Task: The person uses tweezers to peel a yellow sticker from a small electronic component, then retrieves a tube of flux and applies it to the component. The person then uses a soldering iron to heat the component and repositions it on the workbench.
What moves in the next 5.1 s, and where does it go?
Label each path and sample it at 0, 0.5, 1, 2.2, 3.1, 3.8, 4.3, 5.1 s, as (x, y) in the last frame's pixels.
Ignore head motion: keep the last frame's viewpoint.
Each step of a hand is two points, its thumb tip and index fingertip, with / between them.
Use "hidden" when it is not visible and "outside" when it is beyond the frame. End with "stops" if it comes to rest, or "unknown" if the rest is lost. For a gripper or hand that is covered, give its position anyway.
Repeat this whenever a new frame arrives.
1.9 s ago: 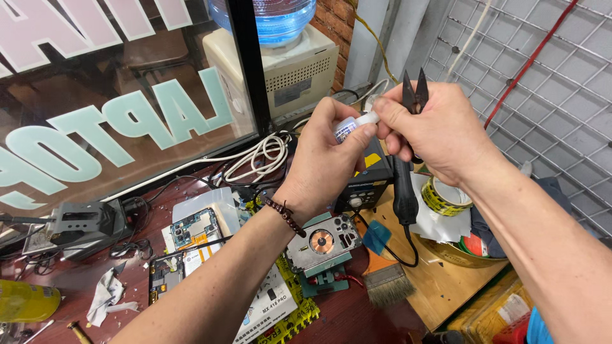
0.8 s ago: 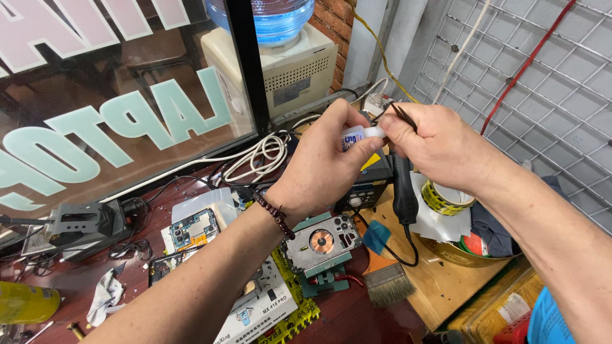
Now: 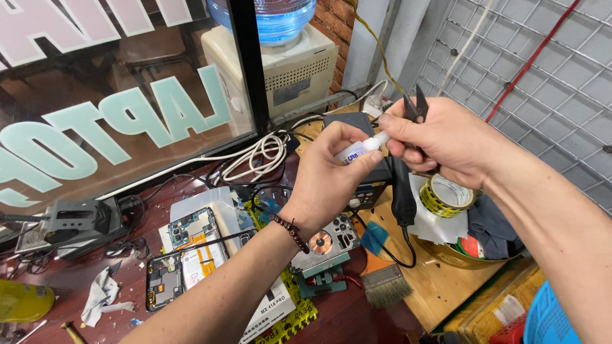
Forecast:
small white glue bottle: (353, 153) (352, 151) (359, 143) (358, 146) (368, 157) (361, 161) (359, 157) (351, 158)
white conical bottle cap: (382, 139) (377, 143) (391, 120) (394, 129) (392, 136) (384, 143) (377, 141) (368, 148)
black thread snips: (416, 112) (415, 117) (430, 115) (445, 123) (429, 137) (431, 128) (422, 121) (411, 133)
left hand: (377, 157)/(365, 146) (376, 153)/(365, 145) (380, 145)/(369, 135) (371, 150)/(369, 141) (385, 157)/(388, 149) (380, 165)/(379, 158) (379, 158)/(379, 151) (376, 159)/(371, 151)
right hand: (382, 120)/(386, 135) (380, 132)/(379, 137) (403, 108)/(390, 122) (416, 117)/(402, 122) (412, 123)/(400, 139) (393, 127)/(389, 131) (387, 124)/(386, 129) (377, 136)/(381, 133)

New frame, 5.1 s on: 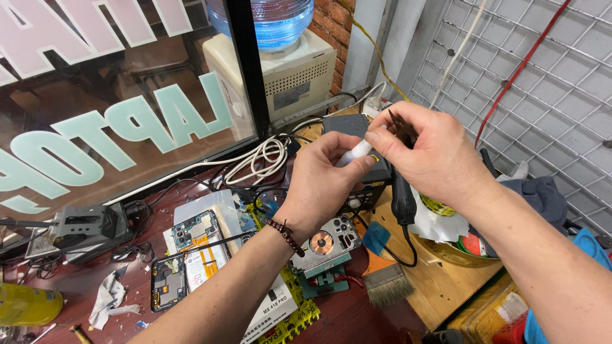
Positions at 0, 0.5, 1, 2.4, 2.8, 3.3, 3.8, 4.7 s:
small white glue bottle: (348, 158) (345, 159) (346, 152) (275, 150) (109, 184) (61, 264) (74, 265) (78, 264)
white conical bottle cap: (363, 147) (364, 145) (364, 138) (281, 123) (101, 158) (53, 259) (68, 262) (69, 262)
black thread snips: (404, 132) (403, 134) (401, 125) (347, 123) (260, 136) (236, 150) (243, 157) (252, 157)
left hand: (372, 158)/(367, 151) (369, 160)/(362, 154) (369, 150)/(357, 145) (291, 144)/(285, 136) (113, 176)/(108, 167) (73, 258)/(57, 261) (84, 262)/(68, 265) (87, 263)/(66, 266)
right hand: (372, 135)/(376, 133) (370, 142)/(369, 136) (368, 132)/(368, 135) (311, 135)/(312, 123) (232, 151)/(229, 149) (211, 161)/(211, 162) (223, 168)/(222, 168) (232, 169)/(230, 169)

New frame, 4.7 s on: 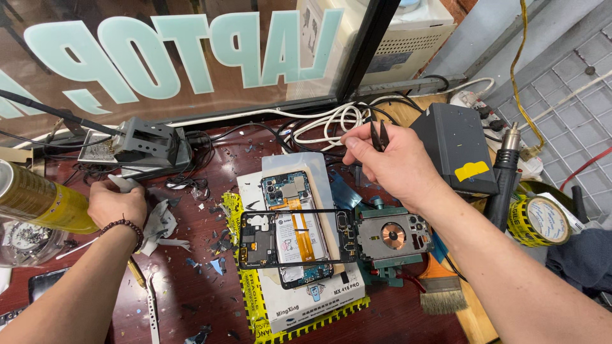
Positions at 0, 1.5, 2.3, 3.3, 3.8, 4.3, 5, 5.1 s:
black thread snips: (380, 138) (379, 206) (478, 141) (461, 162) (478, 155) (485, 160) (391, 222) (378, 227)
left hand: (137, 187)/(115, 185) (263, 207)/(261, 222) (399, 190)/(396, 195) (432, 154)/(426, 159) (429, 161)/(419, 162) (438, 151)/(434, 159) (359, 195)/(362, 203) (345, 200)/(347, 210)
right hand: (352, 143)/(346, 143) (356, 212)/(359, 214) (473, 149)/(465, 142) (453, 170)/(444, 160) (466, 166)/(464, 157) (472, 160)/(461, 157) (392, 203)/(373, 206) (379, 212)/(360, 216)

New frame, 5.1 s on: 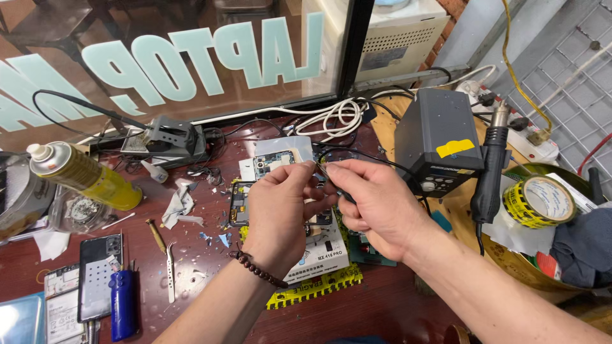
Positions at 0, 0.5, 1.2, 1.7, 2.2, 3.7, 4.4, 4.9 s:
black thread snips: (337, 183) (327, 185) (369, 186) (407, 179) (351, 175) hidden (399, 133) (492, 149)
left hand: (310, 162)/(314, 172) (308, 175)/(314, 184) (348, 176)/(349, 182) (281, 145)/(277, 148) (300, 166)/(299, 164) (289, 150)/(288, 150) (378, 145)/(378, 149) (457, 121)/(453, 127)
right hand: (335, 169)/(323, 175) (331, 184)/(317, 181) (376, 182)/(361, 182) (408, 170)/(399, 176) (346, 186)/(347, 185) (328, 214)/(335, 207) (386, 144)/(390, 140) (488, 130)/(469, 126)

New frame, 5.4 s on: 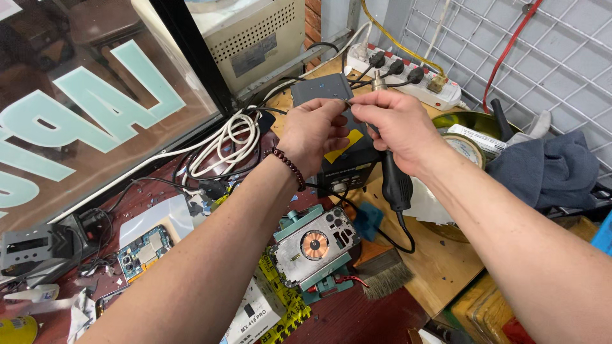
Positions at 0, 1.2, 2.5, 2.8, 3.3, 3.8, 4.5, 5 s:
black thread snips: (365, 120) (372, 135) (349, 121) stops
left hand: (342, 104)/(343, 110) (341, 121)/(341, 128) (334, 118)/(333, 122) stops
right hand: (356, 110)/(350, 106) (356, 121)/(361, 125) (341, 114)/(345, 116) (343, 114)/(346, 116) (345, 107)/(348, 113) (343, 114)/(345, 117) stops

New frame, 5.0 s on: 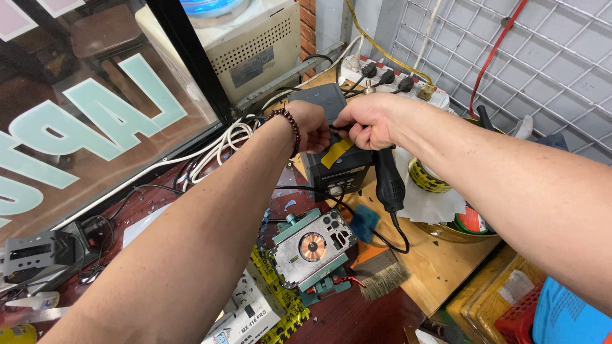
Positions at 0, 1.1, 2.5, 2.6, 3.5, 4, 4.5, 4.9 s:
black thread snips: (342, 127) (345, 108) (349, 125) (348, 126) (349, 126) (358, 119) (324, 109) (155, 184)
left hand: (325, 126)/(328, 131) (311, 121)/(314, 126) (316, 112)/(322, 128) (321, 116)/(325, 128) (315, 114)/(323, 127) (312, 117)/(318, 125) (291, 107)/(299, 122) (102, 177)/(113, 202)
right hand: (337, 121)/(341, 123) (343, 120)/(336, 107) (344, 131)/(335, 120) (343, 131)/(335, 120) (344, 131)/(337, 120) (347, 129)/(342, 110) (323, 118)/(318, 103) (139, 202)/(139, 178)

